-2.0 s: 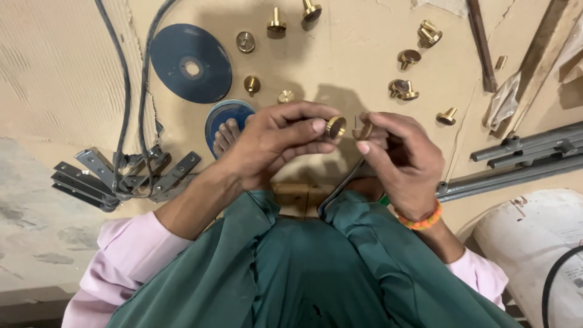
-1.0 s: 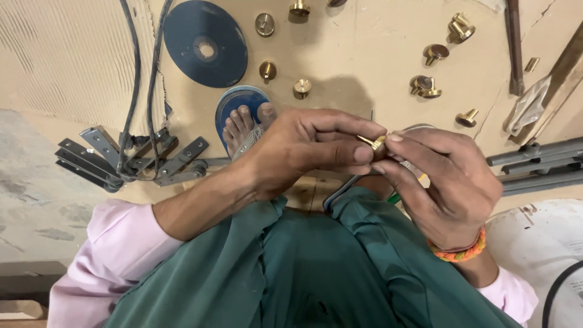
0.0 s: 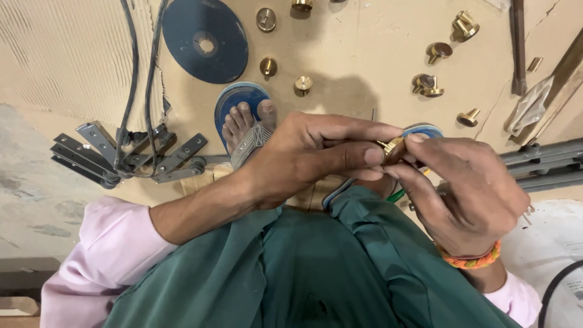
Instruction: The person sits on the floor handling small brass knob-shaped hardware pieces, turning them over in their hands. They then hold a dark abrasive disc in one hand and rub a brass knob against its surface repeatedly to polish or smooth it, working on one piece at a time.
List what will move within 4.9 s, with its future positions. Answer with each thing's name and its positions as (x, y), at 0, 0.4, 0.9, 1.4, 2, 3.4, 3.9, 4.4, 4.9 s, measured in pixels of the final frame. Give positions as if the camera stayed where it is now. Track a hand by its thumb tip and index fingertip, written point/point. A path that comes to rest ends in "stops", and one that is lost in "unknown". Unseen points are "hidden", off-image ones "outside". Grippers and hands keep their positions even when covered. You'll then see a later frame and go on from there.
small dark brown disc: (400, 155) (396, 154) (397, 157) (399, 162) (400, 159) (426, 157) (375, 151) (341, 147) (338, 142)
brass knob with thin stem: (393, 149) (384, 147) (383, 150) (388, 155) (390, 152) (403, 145) (347, 143) (331, 145) (332, 141)
left hand: (369, 154)/(396, 130) (364, 151)/(392, 129) (364, 157)/(391, 134) (366, 164)/(391, 141) (365, 164)/(389, 142) (379, 144)/(399, 140) (348, 150)/(361, 137) (327, 153)/(342, 139) (325, 146)/(341, 139)
right hand: (391, 161)/(420, 135) (394, 160)/(412, 137) (393, 163)/(415, 137) (390, 168)/(418, 144) (394, 163)/(421, 140) (437, 153)/(445, 138) (368, 160)/(360, 140) (343, 156)/(346, 138) (339, 153)/(343, 131)

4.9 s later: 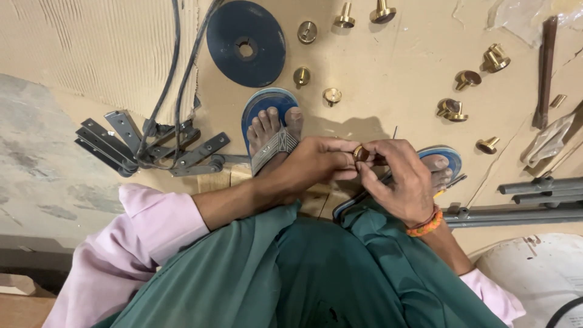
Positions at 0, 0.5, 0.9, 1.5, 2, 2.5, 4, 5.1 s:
small dark brown disc: (364, 155) (384, 125) (400, 134) (394, 136) (397, 136) (410, 144) (421, 163) (443, 177)
brass knob with thin stem: (360, 153) (379, 123) (347, 127) (335, 132) (325, 135) stops
brass knob with dark cap: (302, 76) (302, 76) (302, 76) (302, 76) (301, 74) (364, 114) (413, 158) (416, 175)
left hand: (349, 157)/(364, 152) (366, 133)/(377, 117) (340, 144)/(351, 129) (327, 116)/(335, 98) (310, 98)/(310, 81) (351, 118)/(361, 105) (398, 169)/(421, 146) (399, 169)/(422, 158)
right hand: (364, 166)/(371, 144) (381, 140)/(391, 119) (396, 143)/(409, 126) (391, 146)/(404, 128) (394, 148)/(404, 130) (410, 157)/(424, 132) (414, 169)/(433, 152) (451, 179)/(464, 159)

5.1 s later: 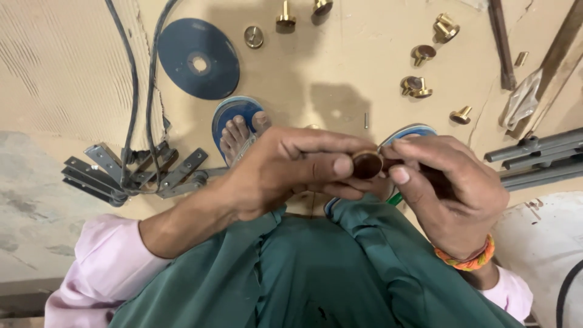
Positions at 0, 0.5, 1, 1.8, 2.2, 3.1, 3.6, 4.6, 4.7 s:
small dark brown disc: (390, 162) hidden hidden (341, 147) (344, 135) (341, 138) (335, 141) (368, 130) (373, 132)
brass knob with dark cap: (366, 164) (377, 170) (370, 166) (336, 144) (297, 113) (298, 107) stops
flat round brass knob: (253, 36) (253, 36) (253, 36) (253, 36) (253, 36) hidden hidden (335, 115) (345, 122)
left hand: (338, 161)/(368, 147) (350, 180)/(378, 155) (347, 179)/(369, 149) (319, 147)/(339, 135) (302, 121)/(306, 109) (259, 56)/(254, 45) (262, 66)/(254, 49) (322, 117)/(336, 104) (326, 122)/(344, 109)
right hand: (399, 163)/(404, 142) (387, 186)/(410, 156) (369, 174)/(393, 159) (339, 156)/(349, 134) (342, 147)/(349, 125) (341, 150)/(348, 125) (335, 151)/(343, 128) (363, 144)/(374, 119) (368, 145)/(381, 117)

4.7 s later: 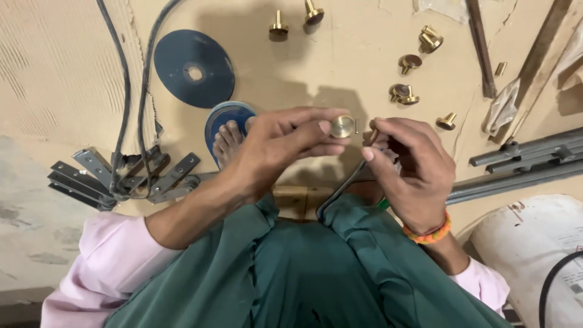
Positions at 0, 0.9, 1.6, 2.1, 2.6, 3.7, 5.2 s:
small dark brown disc: (371, 137) (358, 145) (361, 152) (363, 157) (365, 162) (355, 155) (355, 154)
flat round brass knob: (343, 127) (342, 141) (342, 146) (350, 152) (355, 156) (340, 147) (337, 142)
left hand: (325, 127)/(342, 114) (334, 148)/(360, 133) (334, 155)/(355, 133) (344, 170)/(357, 141) (345, 171)/(361, 150) (337, 156)/(361, 143) (336, 150)/(356, 152)
right hand: (366, 149)/(378, 122) (358, 153)/(371, 131) (356, 155)/(374, 134) (353, 168)/(374, 151) (360, 176)/(378, 147) (356, 159)/(362, 136) (349, 166)/(363, 132)

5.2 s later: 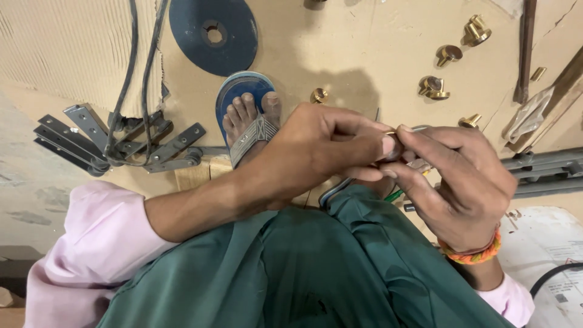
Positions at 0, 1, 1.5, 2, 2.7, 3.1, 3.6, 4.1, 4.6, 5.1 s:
small dark brown disc: (397, 149) (402, 131) (404, 138) (427, 148) (411, 125) (406, 136) (414, 146) (419, 155) (437, 173) (434, 166)
flat round brass knob: (391, 136) (328, 104) (309, 95) stops
long-stemmed brass knob with dark cap: outside outside outside (332, 15) (406, 123) (411, 131) (419, 139) (435, 146) (450, 161) (439, 156)
left hand: (386, 144)/(399, 147) (316, 101)/(321, 90) (298, 31)/outside (330, 25)/(333, 7) (385, 137)/(405, 109) (386, 145)/(411, 117) (389, 154)/(413, 126) (397, 161)/(420, 136) (406, 168)/(431, 145) (405, 140)/(420, 150)
right hand: (387, 161)/(413, 127) (420, 137)/(415, 116) (418, 148)/(414, 121) (414, 157)/(435, 140) (419, 139)/(430, 121) (412, 144)/(428, 124) (407, 151)/(439, 131) (411, 163)/(443, 140) (435, 173)/(453, 149) (432, 167)/(447, 141)

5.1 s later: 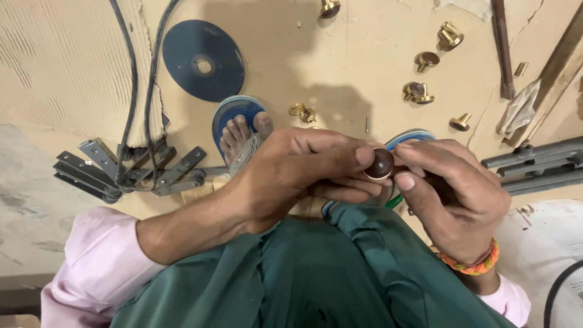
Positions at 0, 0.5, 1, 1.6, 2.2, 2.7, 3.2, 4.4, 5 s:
small dark brown disc: (400, 170) (386, 167) (392, 180) (393, 178) (392, 174) (397, 172) (402, 170) (397, 163) hidden
left hand: (356, 150)/(382, 156) (353, 159)/(382, 154) (353, 182)/(379, 159) (368, 198)/(385, 161) (367, 176)/(390, 160) (361, 164)/(380, 153) (363, 162)/(383, 152) (361, 146)/(379, 159) (355, 153)/(381, 148)
right hand: (399, 171)/(408, 146) (383, 178)/(402, 149) (389, 181)/(413, 162) (389, 181)/(413, 168) (385, 184)/(408, 162) (380, 174)/(396, 153) (401, 177)/(414, 148) (400, 169)/(404, 147) (376, 166)/(390, 143)

